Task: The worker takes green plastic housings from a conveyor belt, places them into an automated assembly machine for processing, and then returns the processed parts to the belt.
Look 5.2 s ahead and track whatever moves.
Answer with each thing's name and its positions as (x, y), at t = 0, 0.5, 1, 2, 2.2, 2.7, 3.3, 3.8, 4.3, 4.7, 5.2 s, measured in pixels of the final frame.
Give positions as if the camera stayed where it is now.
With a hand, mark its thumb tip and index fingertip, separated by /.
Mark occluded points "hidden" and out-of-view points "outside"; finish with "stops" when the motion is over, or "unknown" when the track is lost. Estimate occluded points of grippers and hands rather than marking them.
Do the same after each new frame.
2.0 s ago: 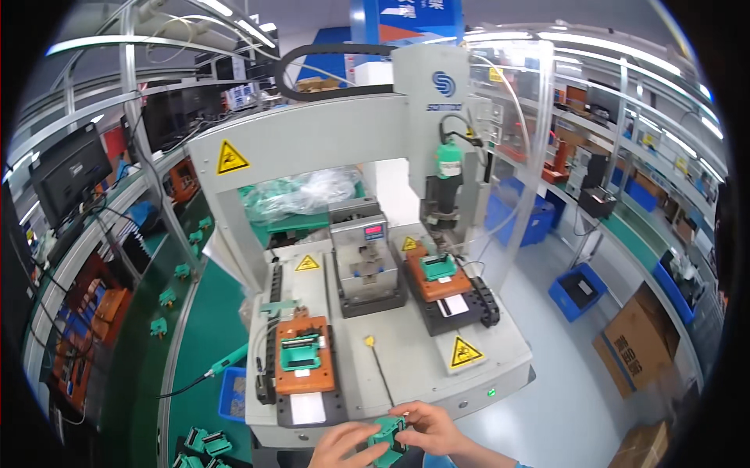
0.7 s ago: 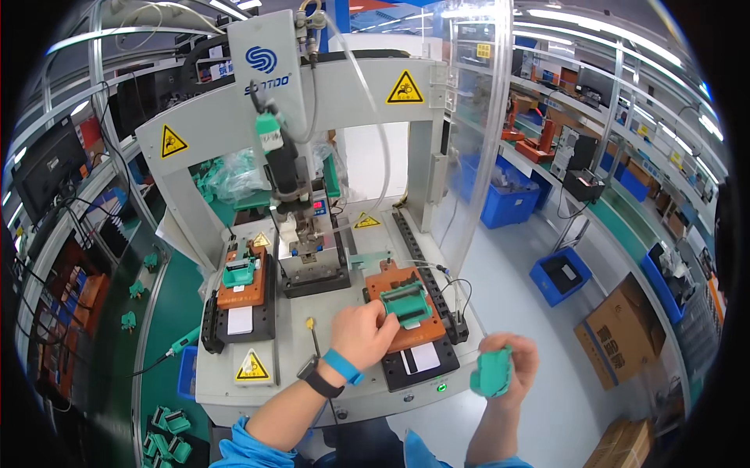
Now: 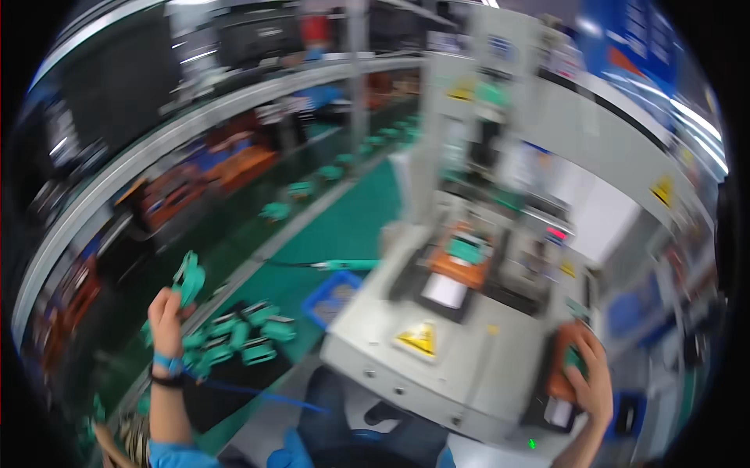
green plastic housing: (189, 278) (124, 356) (103, 385) stops
green plastic housing: (574, 360) hidden hidden (582, 307) stops
green plastic housing: (466, 248) (466, 248) (466, 248) (466, 248) (466, 248) (466, 248) (436, 303) (441, 300) (204, 278) (148, 339) (133, 343)
green plastic housing: hidden (149, 341) (155, 296) (443, 404) (475, 387) (475, 391) (479, 385) (480, 345) (445, 304) (448, 301) (442, 301)
left hand: (177, 292)/(178, 307) (135, 361)/(139, 368) (154, 301)/(160, 308) (428, 434)/(439, 420) (435, 406)/(436, 380) (417, 368)/(415, 340) (416, 313)/(411, 299) (418, 301)/(407, 303) (192, 290)/(192, 299) (148, 344)/(150, 350) (183, 393)/(168, 389)

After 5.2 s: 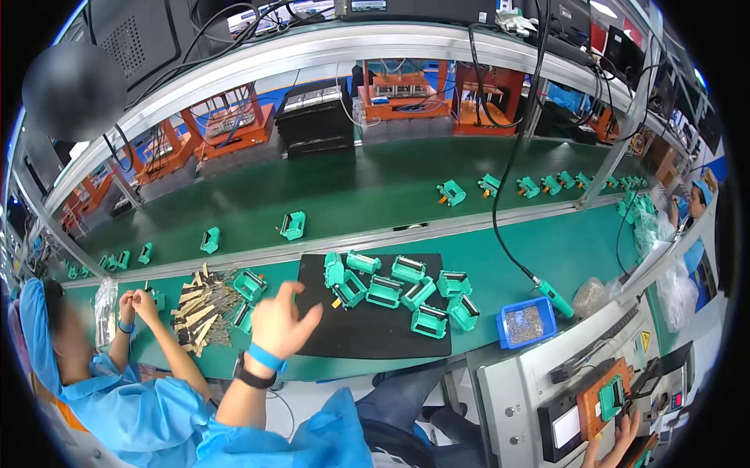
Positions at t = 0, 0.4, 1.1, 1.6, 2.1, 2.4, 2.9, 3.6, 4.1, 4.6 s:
green plastic housing: hidden hidden hidden hidden hidden hidden hidden (637, 410) (293, 212) (292, 245)
green plastic housing: hidden (278, 320) outside outside outside hidden hidden hidden hidden hidden
left hand: (317, 311)/(298, 295) (295, 333)/(277, 329) outside outside unknown
right hand: (600, 434)/(626, 413) (591, 451)/(620, 433) outside/(541, 464) outside outside outside unknown

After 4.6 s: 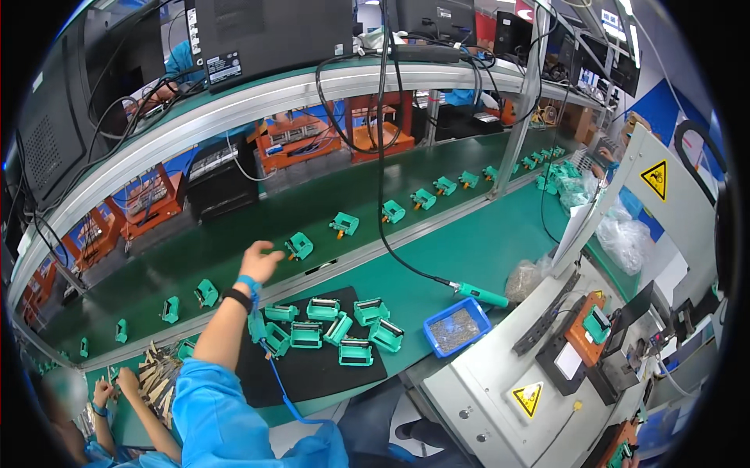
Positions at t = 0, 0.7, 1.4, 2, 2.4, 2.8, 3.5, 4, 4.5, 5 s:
green plastic housing: (596, 324) (596, 324) (596, 324) (596, 324) (562, 370) (570, 371) (235, 254) (222, 283) stops
green plastic housing: (257, 325) (257, 325) (257, 325) (257, 325) (257, 325) (257, 325) (257, 325) (257, 325) (300, 327) outside
green plastic housing: (299, 246) (297, 242) (495, 463) (537, 453) (543, 457) (593, 410) (567, 372) stops
left hand: (280, 254)/(272, 246) (270, 235)/(294, 233) outside/(504, 457) (526, 411)/(540, 389) (549, 369)/(539, 359) (547, 358)/(535, 355) (228, 260)/(229, 266) (263, 311)/(243, 296) (320, 356)/(296, 292) outside/(537, 460)
right hand: (607, 467)/(629, 456) outside/(595, 460) (487, 463)/(498, 438) (540, 453)/(550, 449) (548, 457)/(556, 452) (599, 407)/(611, 396) (557, 387)/(577, 359) (586, 439)/(607, 421) (562, 448)/(583, 425) outside/(538, 446)

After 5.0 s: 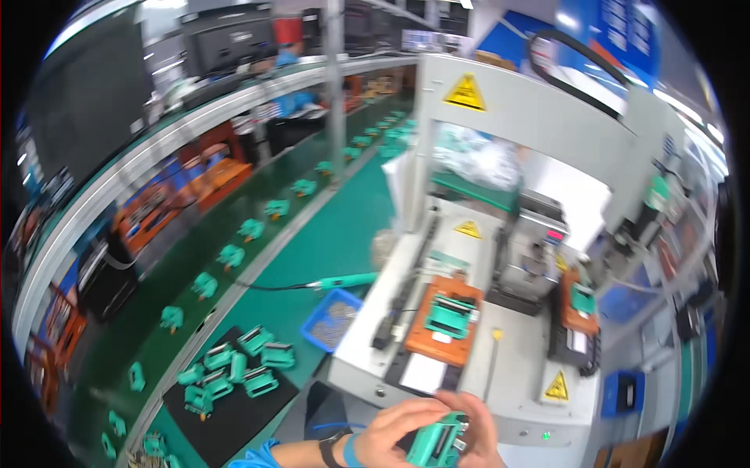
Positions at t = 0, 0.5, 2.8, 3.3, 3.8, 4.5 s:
green plastic housing: (582, 300) (582, 300) (119, 360) (118, 392) stops
green plastic housing: (437, 442) (481, 417) hidden hidden hidden (583, 299)
green plastic housing: (172, 317) (172, 317) (172, 317) (137, 346) (163, 374) (417, 414)
left hand: outside/(445, 417) (478, 422)/(483, 390) (123, 368)/(129, 377) (169, 345)/(157, 348) (208, 404)/(192, 371) (406, 438)/(424, 410)
right hand: (466, 463)/(455, 398) (485, 426)/(487, 424) unknown

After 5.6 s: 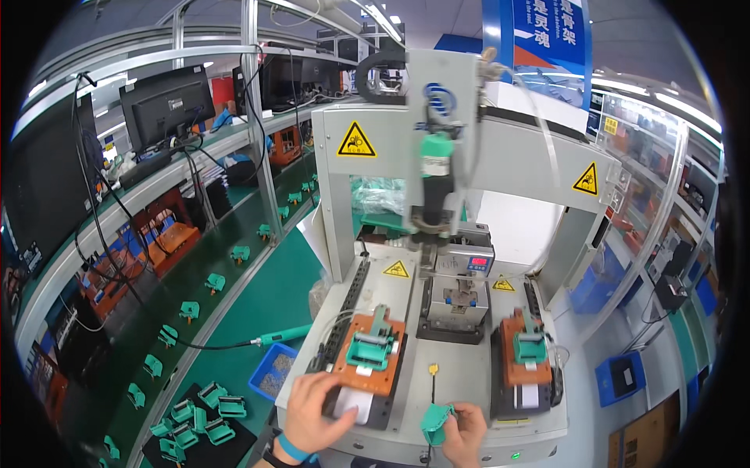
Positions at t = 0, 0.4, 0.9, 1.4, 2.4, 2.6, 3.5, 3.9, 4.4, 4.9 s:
green plastic housing: (530, 346) (530, 346) (530, 346) (530, 346) (530, 346) (530, 346) (530, 346) (530, 346) (535, 378) (539, 397)
green plastic housing: (370, 349) (366, 363) (308, 403) (109, 388) (103, 449) stops
green plastic housing: (437, 422) (438, 423) (405, 371) (388, 362) (385, 302) stops
green plastic housing: (136, 395) (136, 395) (136, 395) (136, 395) (118, 400) (111, 395) (487, 441) (547, 438) (568, 439) (602, 382)
left hand: (353, 409)/(338, 381) (353, 377)/(341, 372) (293, 400)/(283, 404) (117, 405)/(120, 412) (116, 406)/(124, 408) (111, 400)/(116, 393) (431, 466)/(448, 443) (473, 454)/(486, 421) (527, 381)/(509, 387) (528, 392)/(514, 395)
right hand: (444, 419)/(449, 405) (448, 417)/(453, 409) (412, 364)/(415, 352) (384, 354)/(382, 341) (389, 399)/(402, 367) (376, 416)/(388, 386) (484, 439)/(490, 423) (553, 436)/(562, 423) (580, 435)/(585, 425) (611, 375)/(611, 363)

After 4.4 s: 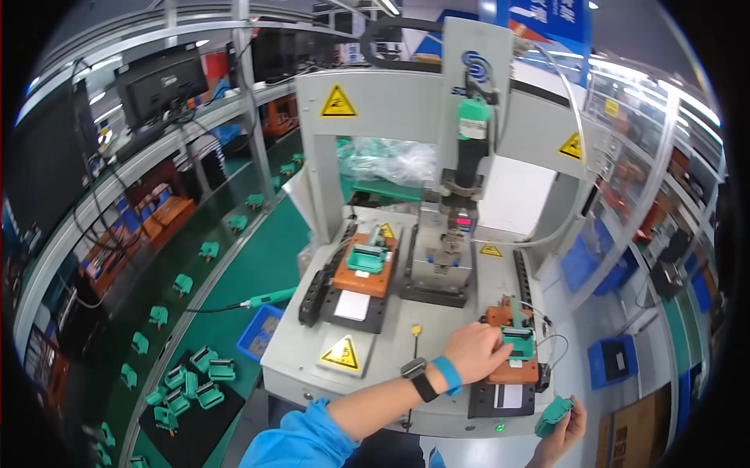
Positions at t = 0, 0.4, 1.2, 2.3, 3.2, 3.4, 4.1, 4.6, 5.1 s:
green plastic housing: (516, 343) (525, 360) (103, 365) hidden hidden hidden hidden hidden (104, 438)
green plastic housing: (367, 259) (367, 259) (367, 259) (367, 259) (367, 259) (367, 259) (367, 259) (359, 319) (239, 334)
green plastic housing: (553, 415) (587, 356) (519, 337) (509, 337) stops
green plastic housing: (129, 376) (129, 376) (129, 376) (105, 370) (379, 426) (382, 412) (416, 391) (431, 381) (362, 316)
left hand: (510, 348)/(491, 353) (510, 358)/(495, 361) (106, 379)/(111, 385) (100, 375)/(107, 368) (363, 444)/(373, 423) (368, 436)/(381, 418) (328, 369)/(315, 336) (335, 324)/(326, 328) (211, 333)/(212, 344)
right hand: (565, 412)/(571, 402) (597, 349)/(598, 336) (535, 330)/(531, 317) (443, 407)/(458, 381) (394, 426)/(385, 399) (394, 419)/(394, 397) (427, 387)/(428, 377) (434, 375)/(437, 367) (356, 305)/(357, 296)

